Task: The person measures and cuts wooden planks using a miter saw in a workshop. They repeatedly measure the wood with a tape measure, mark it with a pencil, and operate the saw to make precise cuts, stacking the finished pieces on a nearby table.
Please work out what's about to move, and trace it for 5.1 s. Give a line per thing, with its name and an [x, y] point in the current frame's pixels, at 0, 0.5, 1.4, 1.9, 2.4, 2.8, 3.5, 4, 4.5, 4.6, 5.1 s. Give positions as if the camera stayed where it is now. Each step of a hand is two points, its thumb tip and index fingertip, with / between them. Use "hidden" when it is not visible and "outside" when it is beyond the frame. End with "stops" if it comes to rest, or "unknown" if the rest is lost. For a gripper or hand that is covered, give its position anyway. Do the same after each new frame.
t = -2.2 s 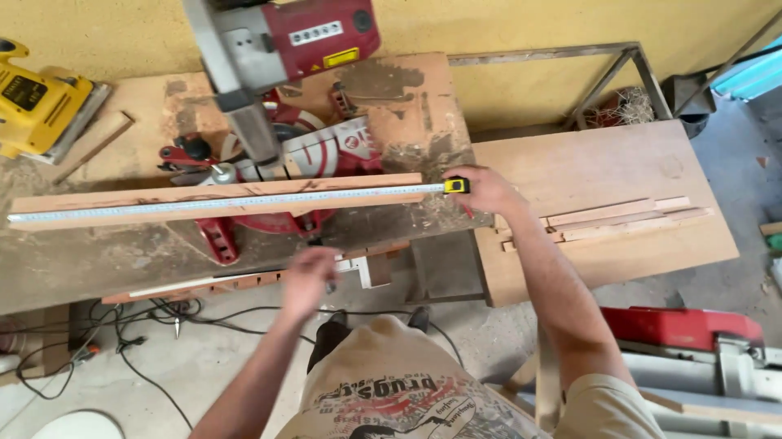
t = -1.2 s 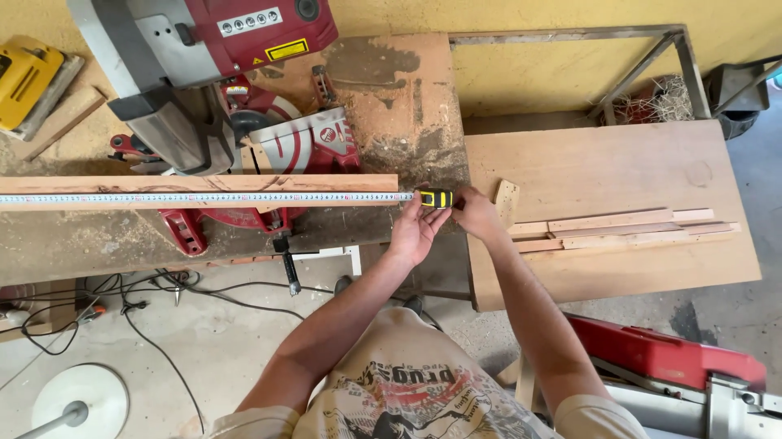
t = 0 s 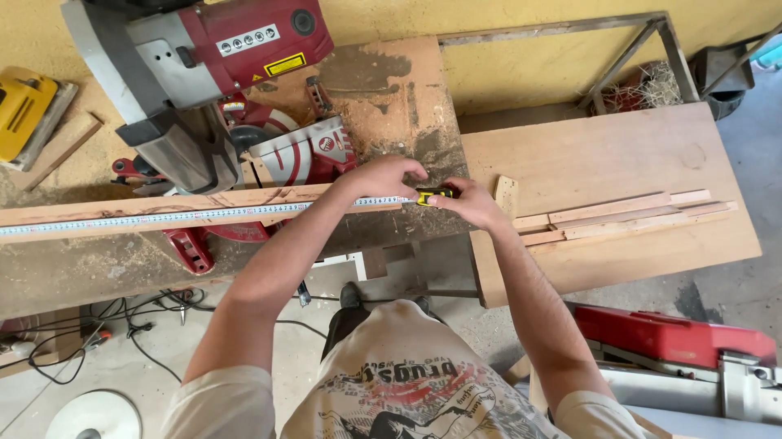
yellow and black tape measure: [434, 195] [429, 193] [430, 196] [430, 197] [432, 194] [432, 194] [432, 195] [430, 192] [428, 188] [418, 188] [363, 239]
red pencil: hidden hidden [413, 223] [407, 228] [410, 210] [412, 210] [410, 211] [417, 215] [445, 183] [436, 181] [375, 230]
left hand: [418, 199]/[425, 182] [415, 201]/[434, 184] [414, 199]/[427, 190] [414, 202]/[426, 191] [416, 199]/[428, 189] [417, 198]/[428, 186] [417, 198]/[429, 187] [416, 198]/[427, 186] [409, 192]/[420, 172] [395, 190]/[393, 185] [338, 235]/[338, 242]
right hand: [428, 201]/[437, 195] [457, 180]/[449, 185] [406, 220]/[406, 215] [400, 221]/[400, 218] [409, 210]/[407, 205] [408, 209]/[407, 203] [407, 207]/[405, 203] [416, 216]/[411, 210] [414, 202]/[438, 176] [406, 201]/[429, 176] [352, 248]/[367, 224]

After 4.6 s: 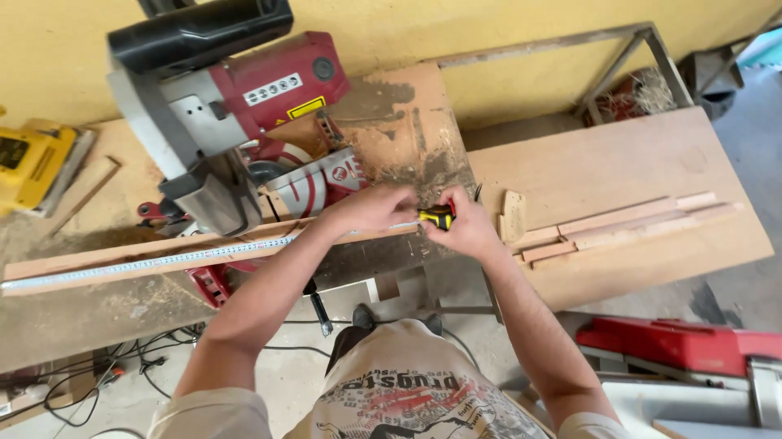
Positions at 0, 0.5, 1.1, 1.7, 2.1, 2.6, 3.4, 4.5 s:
long wooden plank with dark grain: [210, 249] [210, 249] [229, 244] [231, 237] [141, 260] [104, 271] [87, 276] [101, 331]
yellow and black tape measure: [436, 216] [384, 268] [444, 220] stops
red pencil: [452, 207] [393, 257] hidden hidden [421, 192] stops
left hand: [413, 219]/[410, 214] [360, 265]/[360, 273] [325, 255]/[317, 235] [204, 267]/[160, 230] [121, 295]/[87, 266] [93, 294]/[57, 264] [182, 272]/[142, 238] [136, 331]/[117, 315]
right hand: [423, 228]/[444, 202] [373, 278]/[386, 252] [434, 227]/[444, 208] [406, 229]/[414, 195] [319, 213]/[319, 191] [273, 214]/[305, 215] [275, 220]/[291, 210] [262, 249]/[263, 219]

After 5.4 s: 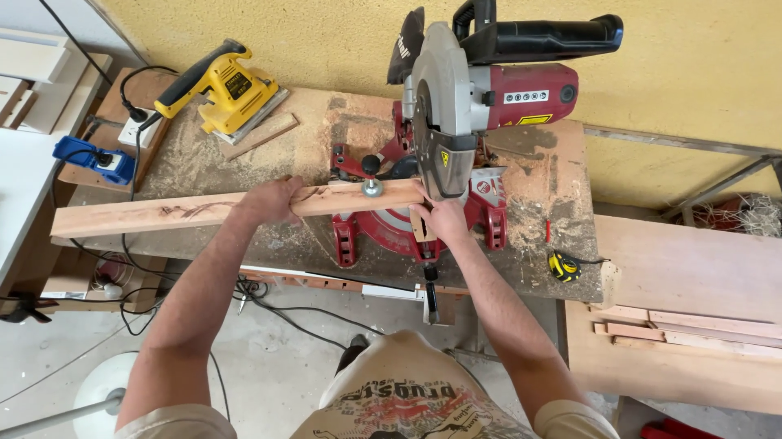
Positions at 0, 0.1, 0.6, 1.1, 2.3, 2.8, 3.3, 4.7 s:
long wooden plank with dark grain: [244, 206] [243, 206] [251, 206] [250, 207] [248, 208] [239, 204] [228, 206] [225, 204]
red and silver miter saw head: [452, 102] [452, 102] [452, 102] [452, 102] [452, 102] [464, 145] [458, 170] [461, 172]
left hand: [296, 231]/[299, 196] [298, 226]/[298, 192] [373, 214]/[334, 180] [374, 216]/[337, 181] [388, 208]/[390, 188] [393, 212]/[400, 186] [379, 208]/[403, 185] [376, 215]/[391, 198]

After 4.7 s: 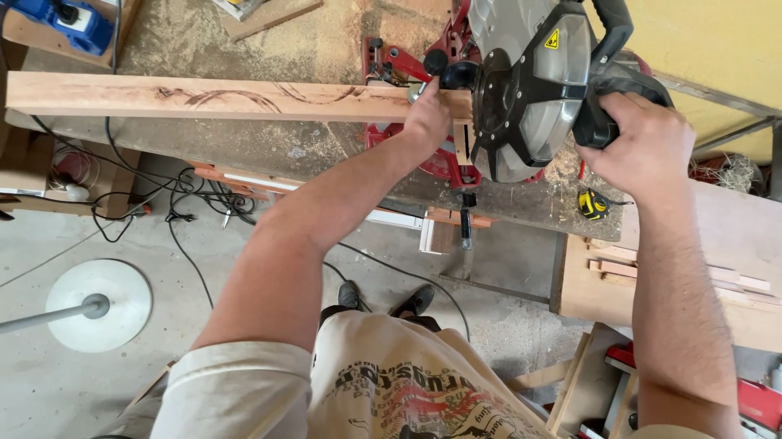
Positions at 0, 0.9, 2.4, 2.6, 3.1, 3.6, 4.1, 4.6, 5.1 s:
long wooden plank with dark grain: [244, 99] [243, 99] [243, 99] [242, 97] [244, 97] [246, 97] [245, 97] [253, 97] [272, 98]
red and silver miter saw head: [540, 91] [543, 84] [538, 93] [535, 95] [534, 97] [530, 99] [523, 102] [567, 27] [541, 9]
left hand: [419, 133]/[436, 115] [426, 124]/[430, 123] [425, 126]/[429, 123] [427, 126]/[429, 123] [427, 128]/[428, 122] [426, 123]/[425, 125] [433, 116]/[431, 118] stops
right hand: [586, 137]/[600, 110] [600, 122]/[612, 104] [582, 144]/[594, 116] [577, 148]/[588, 122] [570, 154]/[581, 131] [564, 159]/[575, 140] [554, 163]/[564, 147] outside [532, 108]/[536, 101]

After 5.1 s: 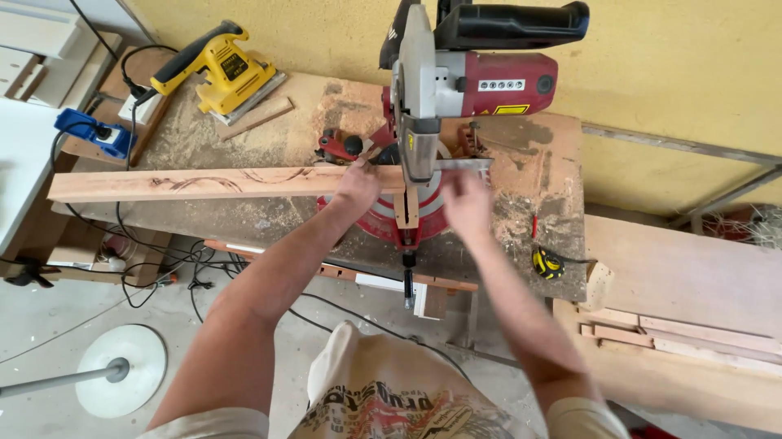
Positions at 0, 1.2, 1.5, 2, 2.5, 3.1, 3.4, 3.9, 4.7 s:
long wooden plank with dark grain: [230, 183] [195, 203] [179, 229] [170, 305] [138, 330] [14, 277] outside outside outside
left hand: [371, 190]/[367, 188] [232, 215]/[235, 193] [213, 237]/[215, 215] [188, 303]/[191, 286] [146, 329]/[148, 310] outside outside outside outside
right hand: [440, 177]/[442, 171] [387, 229]/[403, 220] [368, 265]/[377, 245] [385, 324]/[381, 322] [344, 325]/[347, 325] [227, 270]/[227, 258] [130, 213]/[136, 214] [25, 156]/[36, 164] outside/[10, 90]

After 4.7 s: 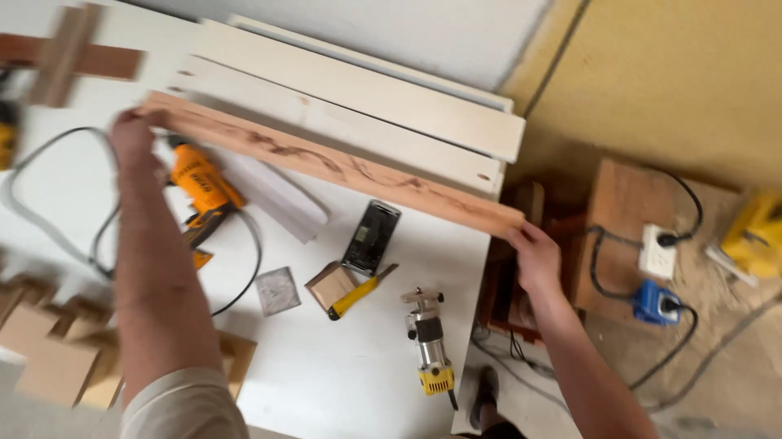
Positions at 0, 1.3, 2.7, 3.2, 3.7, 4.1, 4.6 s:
long wooden plank with dark grain: [332, 163] [315, 136] [310, 137] [356, 198] [607, 352] outside outside
left hand: [164, 112]/[144, 105] [172, 89]/[159, 86] [161, 89]/[148, 89] unknown
right hand: [510, 228]/[521, 221] [490, 205]/[495, 207] [494, 206]/[491, 207] [611, 303]/[625, 281] outside outside outside

